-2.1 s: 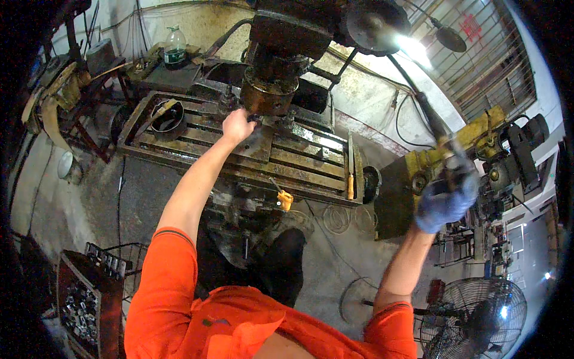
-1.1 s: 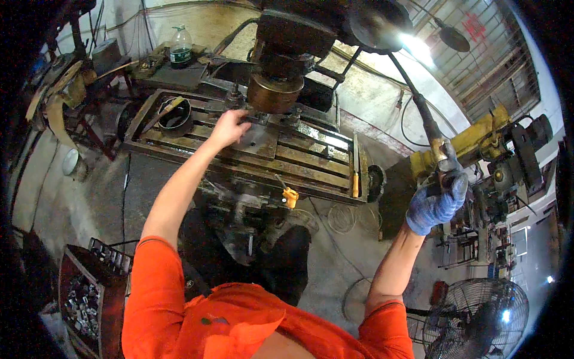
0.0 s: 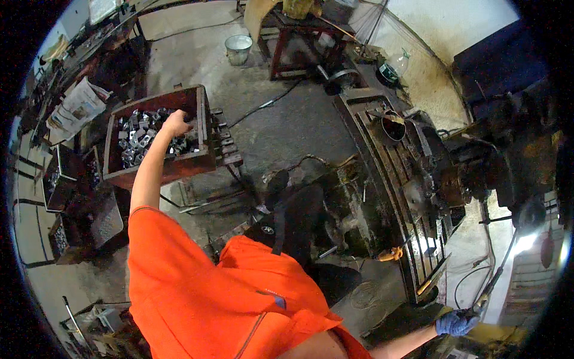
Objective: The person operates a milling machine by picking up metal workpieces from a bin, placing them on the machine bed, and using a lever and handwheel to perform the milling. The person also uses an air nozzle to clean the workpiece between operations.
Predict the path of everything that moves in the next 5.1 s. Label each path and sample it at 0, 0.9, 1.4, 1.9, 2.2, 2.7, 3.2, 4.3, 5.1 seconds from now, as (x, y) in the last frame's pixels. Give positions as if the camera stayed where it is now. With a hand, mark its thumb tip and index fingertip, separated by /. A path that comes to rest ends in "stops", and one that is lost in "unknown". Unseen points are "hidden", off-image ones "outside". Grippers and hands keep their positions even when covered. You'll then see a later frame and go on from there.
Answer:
long feed lever with taped handle: (493, 280) (508, 280) (521, 289) (537, 288) stops
yellow air nozzle gun: (391, 255) (391, 255) (391, 255) (391, 255) (388, 250) (417, 239) (414, 231) (393, 251) (393, 254)
small metal workpiece: hidden hidden hidden (161, 92) (226, 75) (251, 99) (263, 113) (414, 185) (425, 187)
left hand: (191, 126)/(184, 115) (203, 123)/(205, 122) (202, 127)/(204, 127) (164, 87)/(171, 86) (219, 66)/(224, 68) (256, 85)/(254, 92) (269, 99)/(265, 106) (408, 186)/(413, 183) (421, 192)/(422, 180)
right hand: (474, 311)/(478, 312) (492, 323)/(494, 312) (513, 329)/(520, 319) (392, 276)/(393, 275) (376, 246)/(377, 249) (404, 252)/(407, 259) (404, 239)/(405, 246) (382, 250)/(384, 252) (472, 307)/(478, 304)

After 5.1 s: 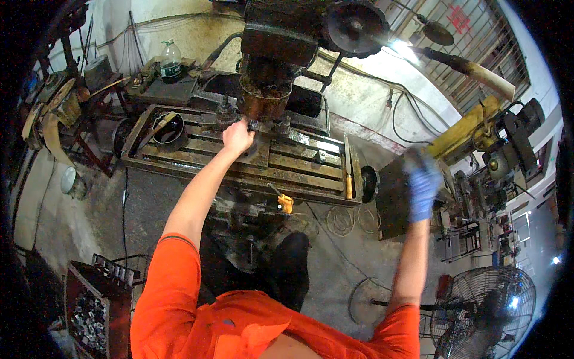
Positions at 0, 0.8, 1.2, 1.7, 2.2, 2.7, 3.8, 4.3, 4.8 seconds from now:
long feed lever with taped handle: (462, 65) (416, 116) (416, 121) (404, 119) (397, 122) (409, 123) (445, 91) (463, 89) (465, 75)
small metal workpiece: (252, 127) (252, 127) (245, 127) (173, 175) (99, 204) (69, 262) hidden hidden hidden
left hand: (252, 133)/(244, 124) (254, 132)/(246, 126) (247, 134)/(247, 124) (173, 180)/(177, 167) (100, 210)/(99, 194) (72, 266)/(68, 256) (90, 285)/(90, 285) (95, 282)/(92, 281) (92, 281)/(88, 281)
right hand: (409, 159)/(413, 150) (461, 177)/(440, 174) (458, 181)/(438, 181) (440, 180)/(421, 172) (427, 183)/(411, 174) (433, 178)/(433, 165) (485, 126)/(484, 108) (502, 161)/(499, 135) (288, 222)/(294, 214)

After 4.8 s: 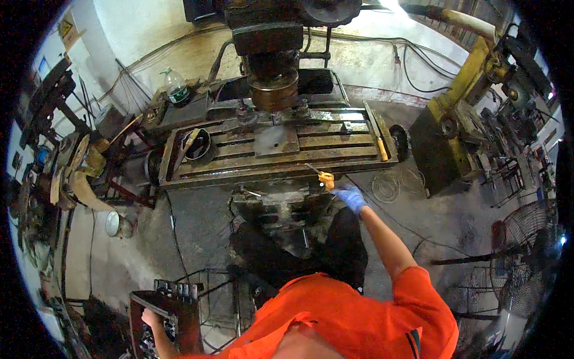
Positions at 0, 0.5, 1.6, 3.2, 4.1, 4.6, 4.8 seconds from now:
long feed lever with taped handle: (439, 13) (439, 13) (439, 13) (439, 13) (417, 49) (404, 55) (406, 58)
yellow air nozzle gun: (327, 180) (350, 164) (293, 202) (325, 180) stops
small metal workpiece: hidden (122, 299) (248, 187) (275, 124) (272, 120) (268, 121) (244, 128)
left hand: (157, 308)/(153, 310) (112, 297)/(114, 292) (246, 174)/(245, 176) (276, 129)/(273, 125) (274, 125)/(267, 120) (271, 125)/(264, 120) (245, 136)/(240, 124)
right hand: (331, 199)/(336, 190) (336, 176)/(346, 164) (305, 217)/(314, 210) (352, 193)/(355, 188) (488, 91)/(468, 80) (468, 100)/(447, 99) (471, 106)/(451, 100)

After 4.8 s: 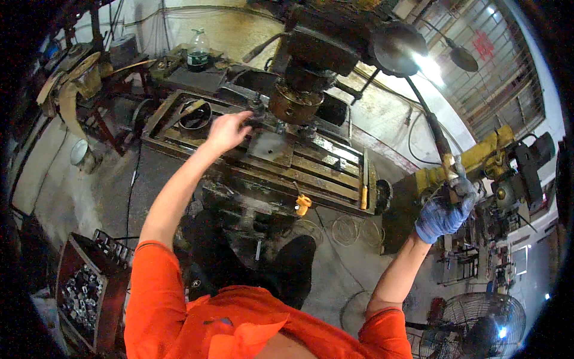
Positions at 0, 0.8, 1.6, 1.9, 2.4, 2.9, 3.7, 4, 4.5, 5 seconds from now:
long feed lever with taped handle: (438, 133) (442, 135) (428, 132) (427, 139) (418, 138) (427, 134) (456, 136) (468, 99) (493, 97) (493, 97)
wooden-handled oil brush: (187, 110) (220, 118) (266, 131) (233, 127) (193, 117) stops
small metal workpiece: (250, 120) hidden hidden hidden hidden hidden (63, 221) (81, 268) hidden hidden
left hand: (248, 129)/(248, 115) (204, 128)/(207, 125) (259, 133)/(259, 129) (223, 133)/(222, 129) (192, 132)/(188, 119) (190, 127)/(188, 115) (65, 218)/(61, 217) (85, 270)/(80, 268) (91, 253)/(89, 254) (61, 246)/(58, 242)
right hand: (471, 197)/(455, 184) (472, 194)/(458, 186) (461, 196)/(442, 196) (447, 192)/(438, 188) (440, 200)/(423, 198) (457, 196)/(437, 195) (487, 177)/(485, 163) (485, 157)/(483, 139) (379, 218)/(377, 216) (292, 207)/(295, 208)

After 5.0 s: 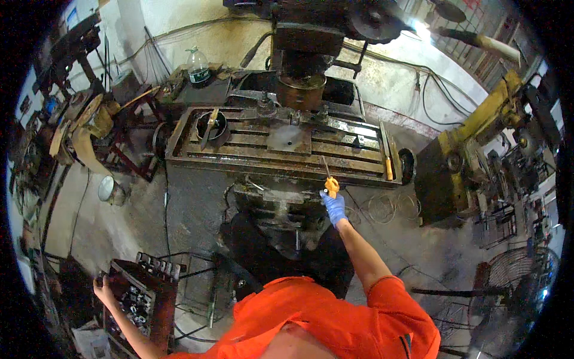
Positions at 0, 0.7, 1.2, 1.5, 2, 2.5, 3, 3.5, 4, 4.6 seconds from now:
long feed lever with taped handle: (474, 39) (474, 39) (474, 39) (474, 39) (474, 39) (474, 39) (474, 39) (474, 39) (474, 39) (448, 72)
yellow air nozzle gun: (332, 186) (309, 145) (314, 180) (341, 173) (330, 187) stops
small metal workpiece: (100, 281) (153, 210) (230, 175) (280, 134) (280, 133) (274, 131) (278, 125) (293, 124) (290, 119) (287, 119)
left hand: (105, 276)/(100, 273) (145, 203)/(145, 203) (230, 173)/(227, 176) (278, 142)/(277, 135) (280, 137)/(282, 130) (277, 136)/(275, 127) (283, 130)/(281, 122) (293, 129)/(292, 123) (289, 125)/(281, 120) (290, 125)/(283, 118)
right hand: (321, 193)/(324, 193) (317, 156)/(322, 156) (318, 200)/(332, 197) (340, 188)/(347, 185) (331, 195)/(337, 195) (321, 308)/(320, 292) (317, 326)/(304, 309) (369, 264)/(366, 240) (437, 194)/(437, 174) (514, 114)/(493, 106)

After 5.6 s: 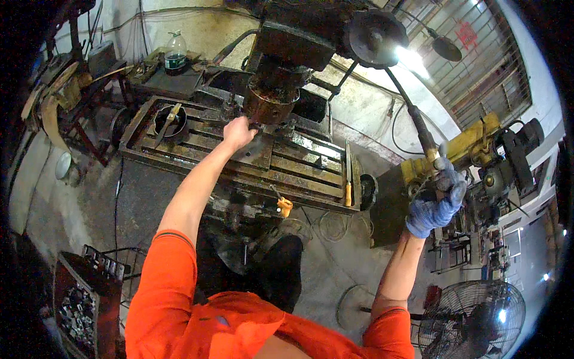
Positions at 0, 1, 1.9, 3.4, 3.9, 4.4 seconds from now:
long feed lever with taped handle: (420, 126) (406, 131) (425, 125) (471, 95) stops
yellow air nozzle gun: (284, 206) (284, 206) (284, 206) (288, 202) (282, 177) (271, 184)
small metal workpiece: (254, 127) (68, 226) (78, 278) hidden hidden hidden
small metal workpiece: hidden hidden hidden (78, 187) (134, 190) (201, 170)
left hand: (255, 131)/(245, 125) (66, 221)/(66, 215) (78, 280)/(73, 279) (72, 185)/(73, 183) (130, 184)/(130, 183) (204, 169)/(200, 169)
right hand: (460, 183)/(443, 180) (434, 186)/(420, 173) (441, 166)/(442, 156) (276, 206)/(280, 205) (283, 192)/(293, 192) (275, 200)/(288, 199)

